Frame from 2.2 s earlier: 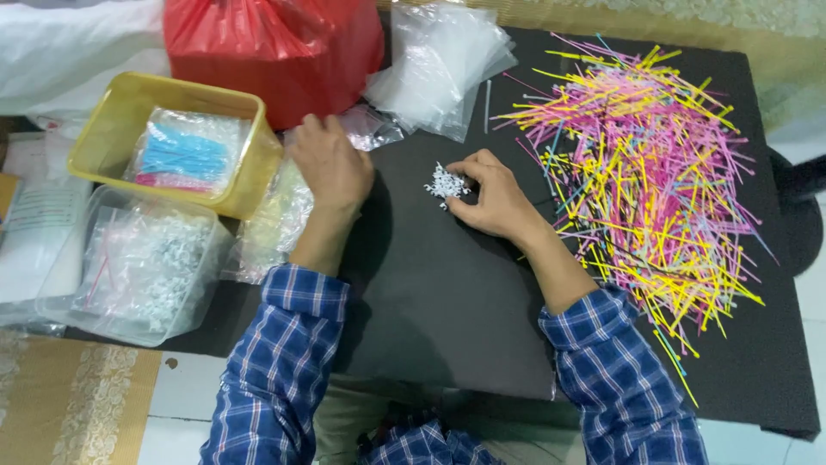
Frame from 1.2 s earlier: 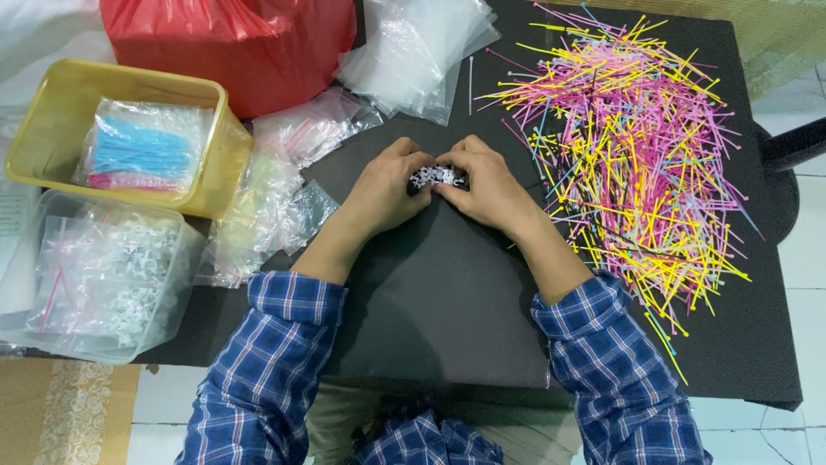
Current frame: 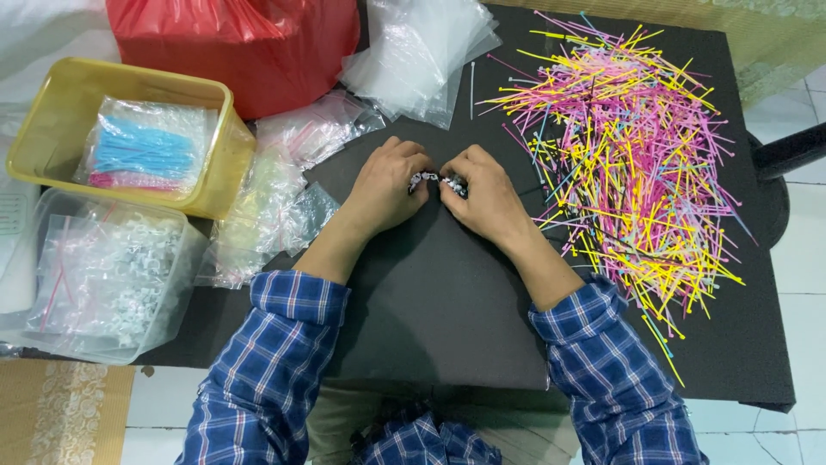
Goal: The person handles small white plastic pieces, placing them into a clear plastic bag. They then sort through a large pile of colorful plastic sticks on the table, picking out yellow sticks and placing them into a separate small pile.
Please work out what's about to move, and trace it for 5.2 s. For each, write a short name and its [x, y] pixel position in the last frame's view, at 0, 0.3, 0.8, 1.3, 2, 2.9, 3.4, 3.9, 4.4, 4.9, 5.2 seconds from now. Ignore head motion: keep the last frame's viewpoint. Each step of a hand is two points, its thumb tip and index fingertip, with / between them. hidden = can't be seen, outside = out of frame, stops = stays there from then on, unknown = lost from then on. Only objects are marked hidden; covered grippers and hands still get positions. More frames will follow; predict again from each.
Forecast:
small clear zip bag: hidden hidden hidden hidden hidden hidden hidden hidden [356, 190] [421, 147] [413, 157]
left hand: [422, 186]/[430, 170] [430, 189]/[437, 169] [427, 193]/[435, 169] [424, 186]/[432, 167] [425, 185]/[431, 171] [414, 159]/[431, 137] [275, 255]/[249, 236] [245, 236]/[243, 228] [350, 204]/[354, 212] [411, 181]/[379, 116] [454, 171]/[443, 112]
right hand: [440, 184]/[442, 173] [440, 196]/[442, 167] [441, 197]/[444, 170] [442, 185]/[441, 175] [448, 187]/[451, 165] [449, 191]/[443, 169] [389, 243]/[385, 236] [398, 239]/[391, 233] [410, 198]/[395, 202] [451, 159]/[446, 163] [426, 179]/[422, 187]

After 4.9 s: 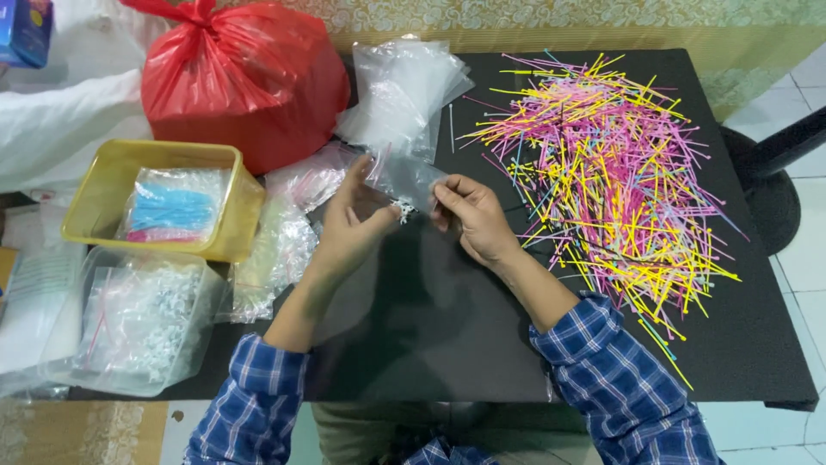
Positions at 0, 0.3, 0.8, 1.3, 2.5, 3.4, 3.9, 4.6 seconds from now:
small clear zip bag: [405, 180] [399, 189] [403, 216] [409, 218] [405, 211] [415, 221] [418, 221] [410, 208]
left hand: [397, 209]/[366, 157] [430, 196]/[417, 148] [428, 233]/[417, 191] [431, 239]/[421, 187] [427, 229]/[415, 190] [437, 236]/[423, 204] [439, 237]/[427, 206] [429, 217]/[417, 187]
right hand: [435, 187]/[431, 191] [415, 207]/[413, 215] [409, 207]/[413, 210] [428, 202]/[425, 213] [447, 226]/[437, 225] [430, 211]/[424, 197] [439, 212]/[426, 199] [448, 231]/[435, 205]

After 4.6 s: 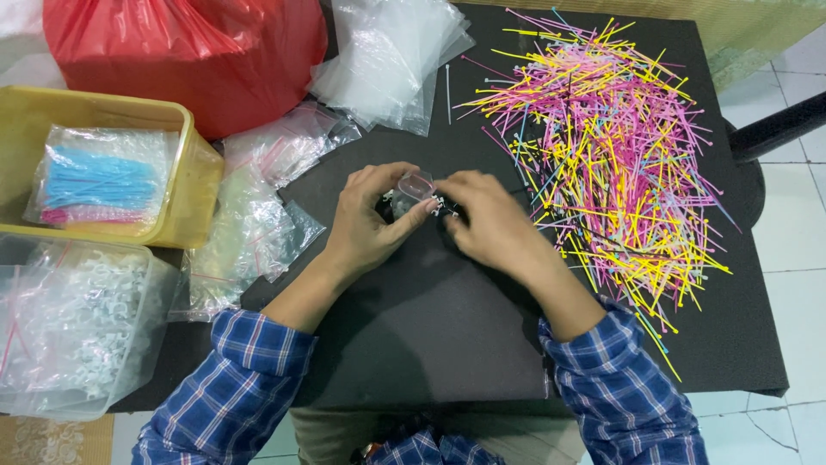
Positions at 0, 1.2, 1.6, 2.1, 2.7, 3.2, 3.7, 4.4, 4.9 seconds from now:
bunch of small white plastic pieces: [436, 207] [400, 213] [402, 217] [405, 217] [388, 195] [403, 210] [459, 215] [438, 216] [432, 229]
small clear zip bag: [410, 194] [412, 202] [418, 207] [420, 207] [395, 182] [415, 203] [442, 210] [428, 217] [424, 228]
left hand: [433, 206]/[418, 168] [438, 215]/[426, 178] [443, 225]/[430, 183] [445, 226]/[432, 184] [418, 190]/[400, 155] [439, 218]/[426, 176] [436, 215]/[434, 178] [412, 222]/[411, 187] [409, 222]/[418, 184]
right hand: [449, 219]/[435, 187] [448, 221]/[441, 217] [456, 202]/[451, 188] [455, 192]/[436, 178] [437, 237]/[432, 234] [455, 188]/[448, 181] [478, 155]/[467, 147] [458, 216]/[450, 214] [433, 227]/[433, 216]

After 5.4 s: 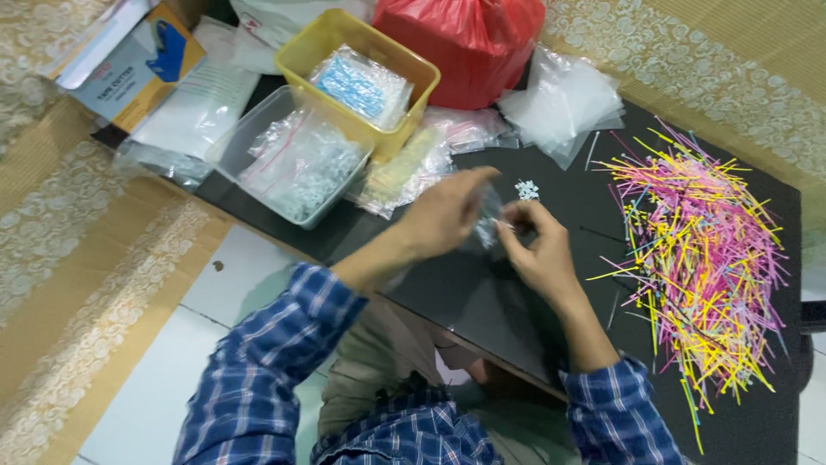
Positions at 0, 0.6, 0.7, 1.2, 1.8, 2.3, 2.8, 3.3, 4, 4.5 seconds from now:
small clear zip bag: [485, 217] [256, 157] [257, 159] [262, 171] [267, 184] stops
small clear zip bag: hidden hidden hidden hidden [482, 184] [534, 175] [528, 177] [538, 176] [530, 195] [529, 188]
left hand: [473, 206]/[496, 167] [256, 162]/[260, 125] [261, 153]/[249, 107] [442, 211]/[442, 181] [493, 158]/[492, 158] [539, 203]/[545, 196] [538, 201]/[540, 194] [531, 182]/[530, 181] [527, 211]/[559, 172] [533, 212]/[547, 169]
right hand: [497, 225]/[503, 215] [312, 197]/[309, 194] [335, 191]/[336, 187] [533, 186]/[535, 177] [541, 192]/[541, 183] [548, 190]/[538, 186] [548, 191]/[538, 182] [555, 181]/[541, 184] [540, 191]/[534, 197] [546, 184]/[555, 169]

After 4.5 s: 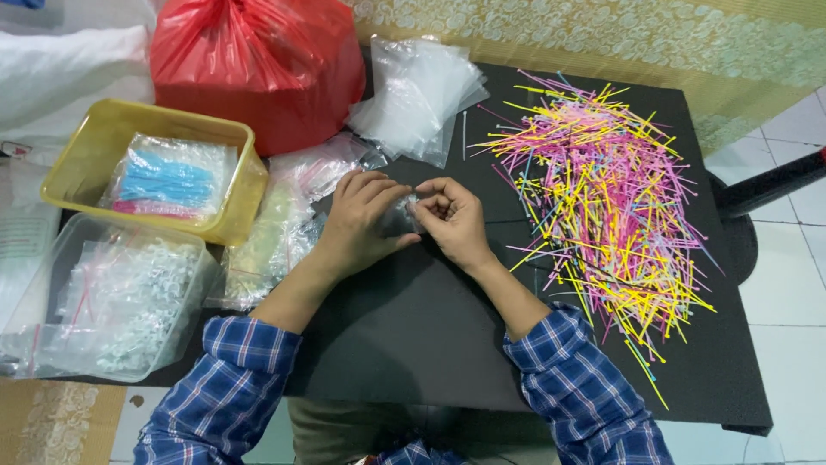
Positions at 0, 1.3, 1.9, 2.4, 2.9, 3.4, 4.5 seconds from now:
bunch of small white plastic pieces: hidden [416, 229] [423, 221] [411, 220] [426, 229] hidden [434, 221]
small clear zip bag: [400, 217] [394, 212] [403, 219] [401, 222] [389, 205] [394, 209] [408, 225]
left hand: [415, 238]/[409, 191] [408, 229]/[400, 189] [418, 237]/[411, 197] [422, 241]/[412, 203] [405, 218]/[393, 185] [410, 220]/[399, 190] [424, 240]/[417, 205]
right hand: [415, 207]/[418, 188] [423, 234]/[414, 236] [425, 213]/[416, 203] [413, 209]/[402, 202] [407, 234]/[410, 201] [433, 237]/[412, 214] [438, 217]/[428, 204]

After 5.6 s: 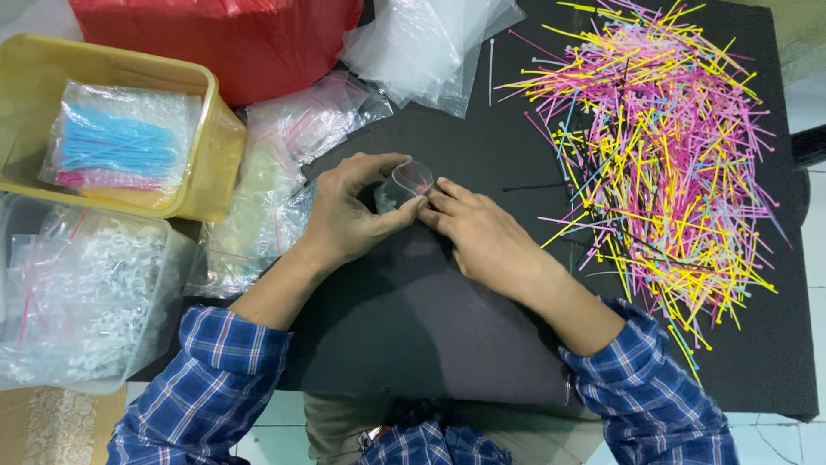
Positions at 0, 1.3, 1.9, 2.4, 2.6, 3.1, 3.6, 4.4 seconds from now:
bunch of small white plastic pieces: [386, 201] [387, 215] [389, 213] [388, 214] [391, 219] [444, 210] [425, 205] [417, 224]
small clear zip bag: [401, 187] [411, 204] [413, 202] [412, 204] [417, 211] [428, 200] [416, 202] [407, 215]
left hand: [421, 201]/[408, 158] [434, 221]/[425, 175] [434, 220]/[425, 175] [434, 220]/[424, 176] [440, 228]/[432, 183] [418, 210]/[427, 158] [397, 199]/[399, 160] [391, 201]/[400, 162]
right hand: [459, 242]/[422, 213] [453, 186]/[440, 177] [462, 240]/[452, 232] [466, 216]/[460, 204] [462, 206]/[461, 193] [500, 173]/[489, 165] [448, 207]/[445, 201] [439, 204]/[440, 200]

